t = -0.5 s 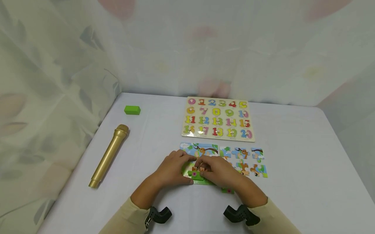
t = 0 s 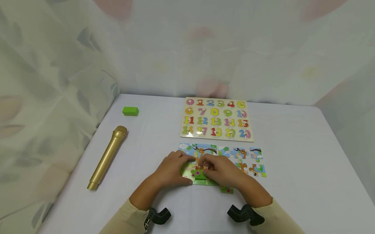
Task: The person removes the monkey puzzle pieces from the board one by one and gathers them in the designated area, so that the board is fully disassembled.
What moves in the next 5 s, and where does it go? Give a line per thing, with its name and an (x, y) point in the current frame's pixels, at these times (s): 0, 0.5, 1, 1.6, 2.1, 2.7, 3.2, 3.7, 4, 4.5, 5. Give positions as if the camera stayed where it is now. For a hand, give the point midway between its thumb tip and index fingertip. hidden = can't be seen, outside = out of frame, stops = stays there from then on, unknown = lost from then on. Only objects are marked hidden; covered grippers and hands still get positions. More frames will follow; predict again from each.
green jigsaw piece with pink flower: (200, 174) (209, 173) (223, 175) (235, 182) (243, 187) (242, 188) (243, 189) (243, 189) (243, 189) (244, 192) (244, 192)
left hand: (189, 172) (189, 172) (189, 172) (189, 172) (189, 172) (189, 171) (189, 172) (189, 171) (190, 172) (200, 173) (203, 176)
right hand: (197, 170) (207, 171) (220, 172) (234, 178) (242, 185) (241, 184) (241, 185) (241, 186) (241, 182) (220, 173) (208, 171)

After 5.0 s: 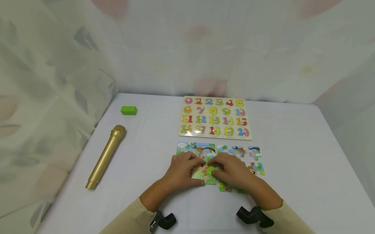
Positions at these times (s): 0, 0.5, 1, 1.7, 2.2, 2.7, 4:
green corner jigsaw piece with monkey ear: (210, 176) (210, 175) (210, 175) (210, 174) (215, 173) (230, 175) (262, 187)
right hand: (206, 170) (205, 170) (204, 170) (204, 168) (214, 167) (229, 168) (260, 179)

